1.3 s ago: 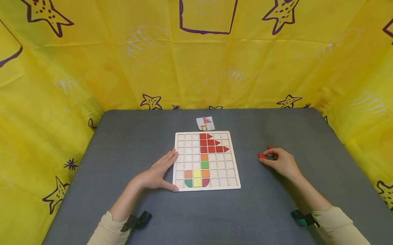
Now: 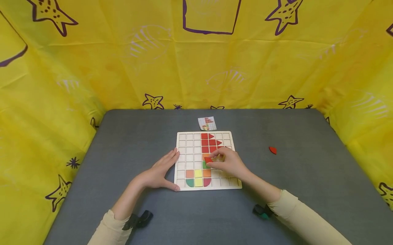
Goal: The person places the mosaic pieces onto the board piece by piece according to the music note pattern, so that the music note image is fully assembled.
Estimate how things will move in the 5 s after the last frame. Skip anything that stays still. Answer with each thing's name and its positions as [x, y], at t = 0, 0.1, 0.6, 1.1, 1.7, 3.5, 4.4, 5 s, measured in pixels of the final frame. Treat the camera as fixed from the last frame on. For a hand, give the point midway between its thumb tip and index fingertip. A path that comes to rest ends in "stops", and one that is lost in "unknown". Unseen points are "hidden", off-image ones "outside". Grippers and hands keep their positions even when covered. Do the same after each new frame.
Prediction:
red quarter-circle mosaic piece: [209, 160] [205, 161] [197, 165] [197, 165] [197, 165] [197, 165] [197, 165] hidden
red leaf-shaped mosaic piece: [273, 150] [273, 150] [273, 150] [273, 150] hidden [266, 152] [214, 155] hidden
right hand: [206, 163] [203, 165] [196, 168] [206, 163] [253, 152] [267, 153] [214, 157] unknown

